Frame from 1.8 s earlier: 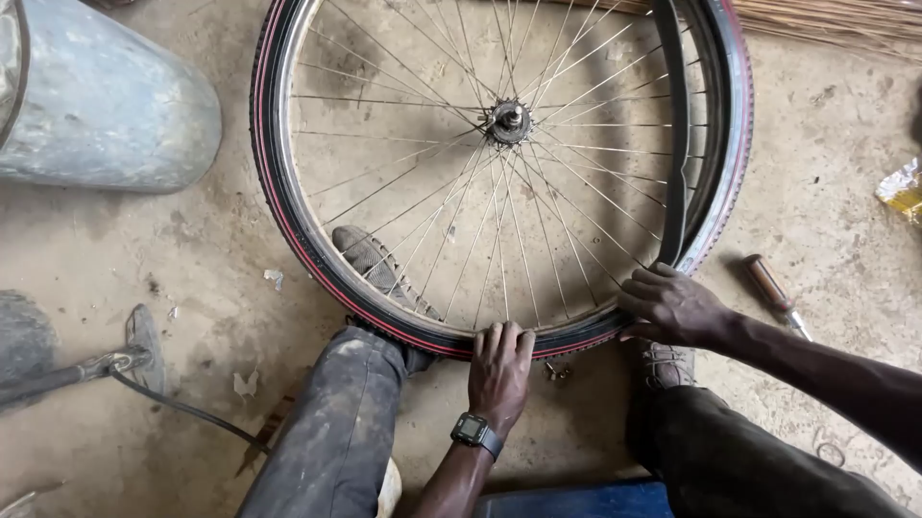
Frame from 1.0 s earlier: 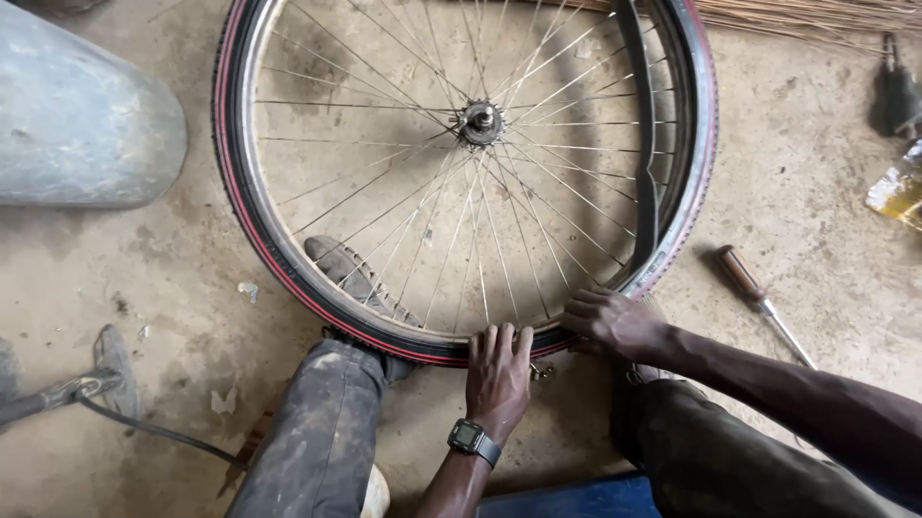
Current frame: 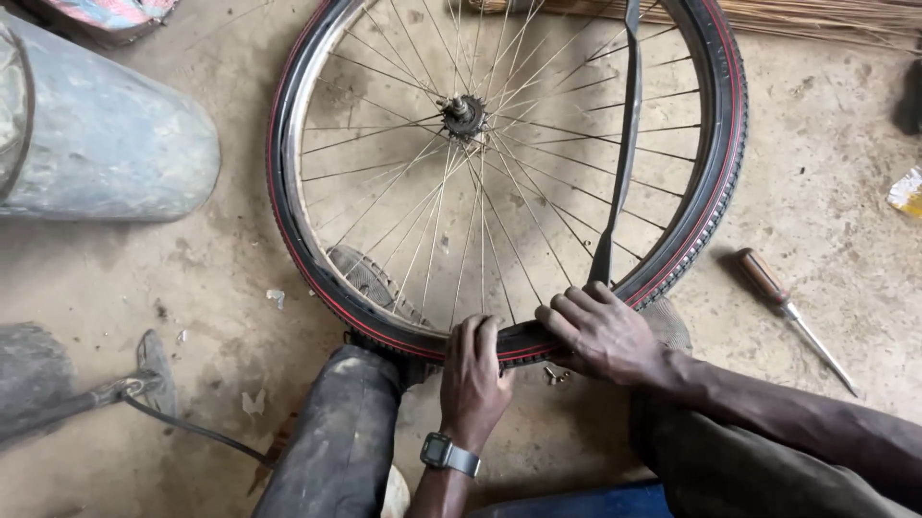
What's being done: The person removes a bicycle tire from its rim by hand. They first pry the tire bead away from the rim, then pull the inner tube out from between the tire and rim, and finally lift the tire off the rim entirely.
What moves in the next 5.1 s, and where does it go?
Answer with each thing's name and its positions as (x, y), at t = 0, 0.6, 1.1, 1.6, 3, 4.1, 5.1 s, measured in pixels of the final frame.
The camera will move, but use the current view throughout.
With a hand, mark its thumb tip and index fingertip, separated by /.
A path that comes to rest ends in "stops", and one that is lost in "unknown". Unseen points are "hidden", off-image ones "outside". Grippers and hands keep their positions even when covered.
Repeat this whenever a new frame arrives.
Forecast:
bicycle wheel with red-striped tire: (465, 119) (491, 131) stops
black rubber inner tube: (628, 144) (639, 147) (642, 152) (648, 148) (655, 144) (563, 302) (302, 162)
left hand: (510, 365)/(497, 317) (510, 370)/(507, 344) (541, 355)/(538, 332) (536, 371)/(534, 341) (535, 367)/(516, 323) (516, 378)/(504, 320) (445, 321)/(434, 280)
right hand: (563, 355)/(544, 310) (579, 359)/(564, 321) (612, 325)/(592, 304) (626, 339)/(601, 301) (664, 289)/(632, 243) (679, 154)/(696, 104) (642, 299)/(638, 242)

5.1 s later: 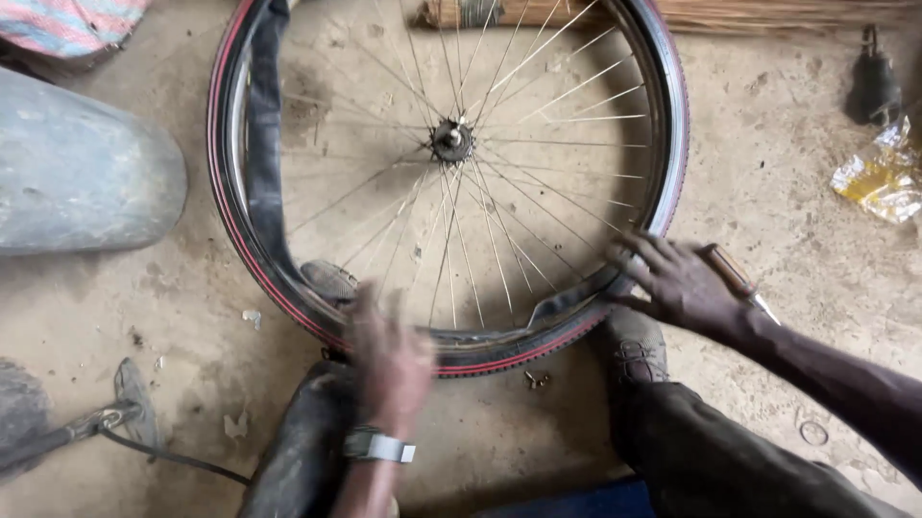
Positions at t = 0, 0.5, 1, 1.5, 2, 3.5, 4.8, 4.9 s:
black rubber inner tube: (267, 180) (275, 199) (274, 205) (287, 217) (285, 229) (309, 245) (312, 226) (311, 221)
left hand: (420, 334)/(406, 293) (523, 330)/(526, 312) (549, 357)/(543, 337) (543, 368)/(546, 329) (533, 352)/(537, 336) (514, 368)/(526, 333) (488, 385)/(482, 357) (489, 387)/(483, 362)
right hand: (617, 301)/(609, 245) (611, 267)/(606, 262) (622, 328)/(600, 285) (606, 326)/(603, 283) (570, 339)/(564, 311) (601, 347)/(579, 304) (622, 311)/(609, 280) (620, 313)/(616, 287)

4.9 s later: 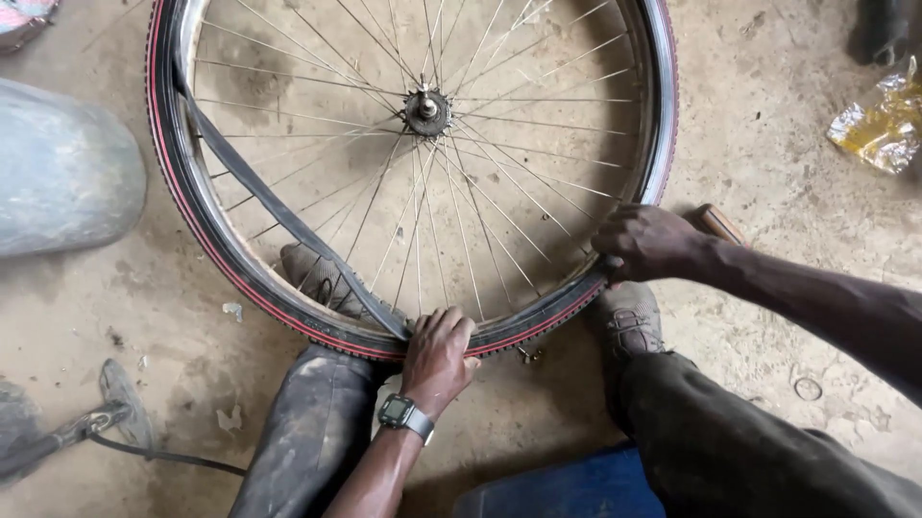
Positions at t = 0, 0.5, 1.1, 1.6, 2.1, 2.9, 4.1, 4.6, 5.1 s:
black rubber inner tube: (274, 204) (261, 200) (258, 206) (256, 199) (263, 195) (274, 183) (269, 164) (251, 152) (255, 150)
left hand: (479, 364)/(471, 340) (425, 341)/(401, 325) (407, 333)/(399, 326) (429, 325)/(419, 325) (468, 353)/(441, 338) (438, 378)/(431, 346) (466, 363)/(467, 327) (436, 358)/(453, 339) (441, 360)/(456, 327)
right hand: (611, 279)/(605, 252) (629, 261)/(611, 213) (608, 263)/(600, 224) (531, 303)/(530, 295) (531, 344)/(528, 311) (581, 321)/(549, 298) (590, 319)/(586, 283) (527, 351)/(522, 325) (526, 352)/(507, 322)

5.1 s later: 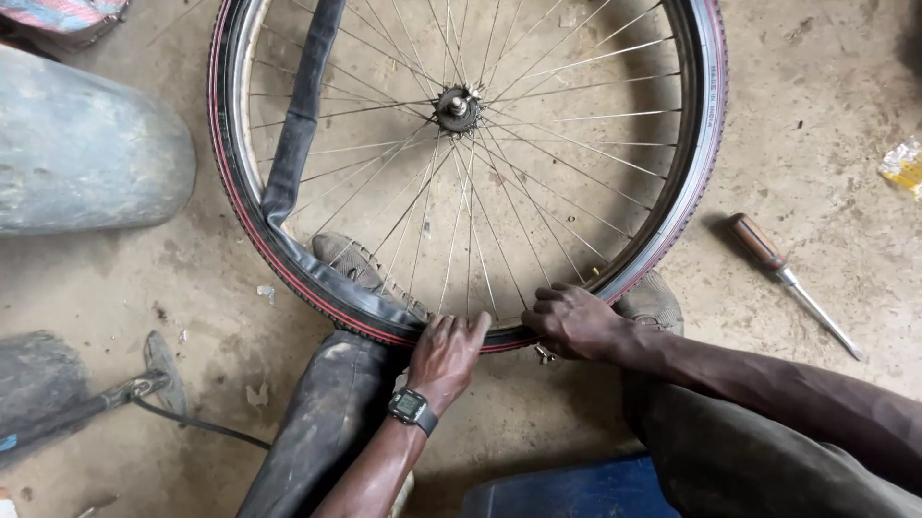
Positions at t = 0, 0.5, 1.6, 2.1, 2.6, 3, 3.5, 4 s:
bicycle wheel with red-striped tire: (457, 111) (464, 106) (440, 97) (435, 97) (431, 93) (445, 99) stops
black rubber inner tube: (295, 137) (301, 130) (297, 133) (309, 129) (304, 133) (317, 140) (320, 144) (319, 153)
left hand: (458, 348)/(475, 317) (531, 347)/(516, 328) (534, 312)/(551, 300) (538, 320)/(551, 305) (539, 316)/(554, 297) (573, 314)/(584, 295) (565, 317)/(576, 299) (532, 329)/(541, 318)
right hand: (542, 346)/(525, 315) (610, 264)/(606, 262) (630, 254)/(643, 236) (624, 263)/(624, 248) (667, 231)/(631, 241) (701, 202)/(662, 219) (671, 239)/(643, 248) (622, 277)/(607, 277)

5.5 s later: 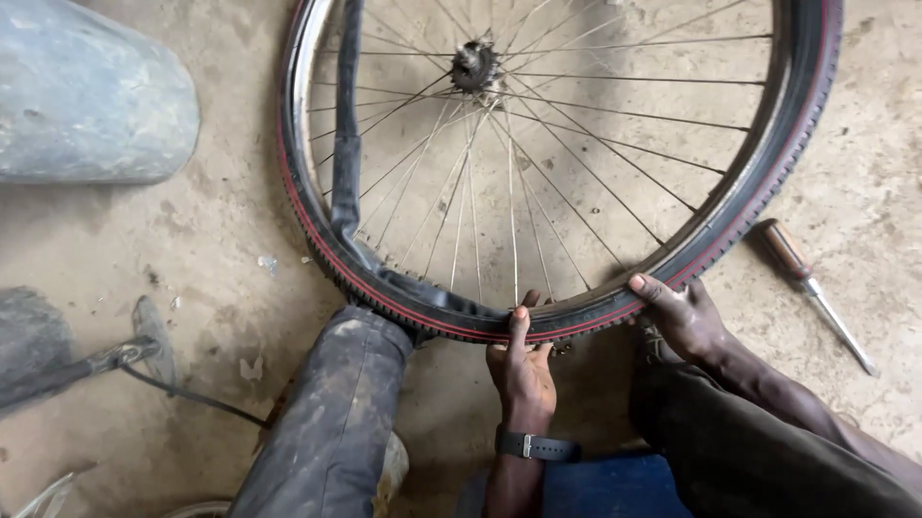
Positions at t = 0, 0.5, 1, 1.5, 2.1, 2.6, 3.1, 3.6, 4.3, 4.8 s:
bicycle wheel with red-striped tire: (477, 70) (484, 59) (496, 51) (487, 46) (497, 62) (494, 54) (501, 71) (503, 73) (502, 67) (509, 67)
black rubber inner tube: (346, 151) (351, 151) (357, 143) (350, 136) (362, 145) (360, 143) (362, 158) (363, 166) (369, 179) (382, 165)
left hand: (517, 314)/(515, 304) (556, 303)/(555, 283) (587, 352)/(552, 296) (540, 335)/(537, 291) (535, 337)/(538, 308) (532, 327)/(541, 310) (529, 347)/(571, 312) (476, 336)/(495, 308) (489, 346)/(499, 298) (508, 350)/(511, 316)
right hand: (634, 283)/(627, 289) (691, 239)/(663, 247) (637, 277)/(626, 312) (582, 327)/(572, 278) (582, 334)/(572, 296) (609, 344)/(609, 298) (619, 341)/(598, 298) (554, 360)/(542, 307) (563, 352)/(563, 313) (557, 356)/(550, 311)

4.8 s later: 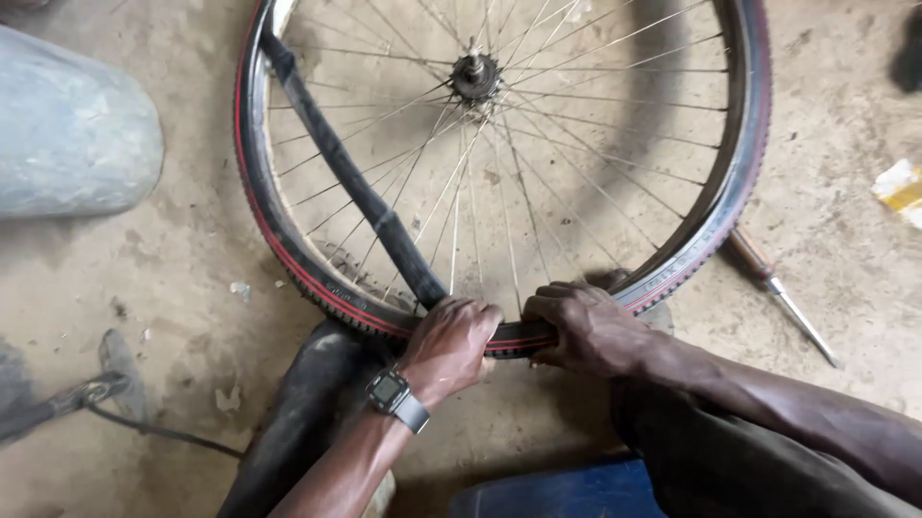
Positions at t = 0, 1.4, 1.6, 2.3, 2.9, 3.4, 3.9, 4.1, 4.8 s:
bicycle wheel with red-striped tire: (475, 79) (457, 90) (468, 88) (461, 89) (451, 90) (427, 103) (395, 126) (396, 125) (389, 129)
black rubber inner tube: (353, 180) (355, 197) (363, 191) (355, 192) (344, 193) (307, 198) (267, 187) stops
left hand: (489, 359)/(490, 325) (610, 296)/(603, 290) (621, 296)/(606, 285) (616, 311)/(588, 265) (615, 312)/(608, 269) (565, 327)/(561, 300) (481, 354)/(484, 328) (487, 356)/(480, 327) (628, 283)/(601, 211)
right hand: (537, 362)/(528, 318) (639, 267)/(633, 255) (655, 262)/(641, 243) (623, 298)/(615, 274) (625, 287)/(625, 279) (695, 134)/(675, 150) (643, 150)/(635, 154) (645, 154)/(660, 154) (656, 190)/(646, 219)

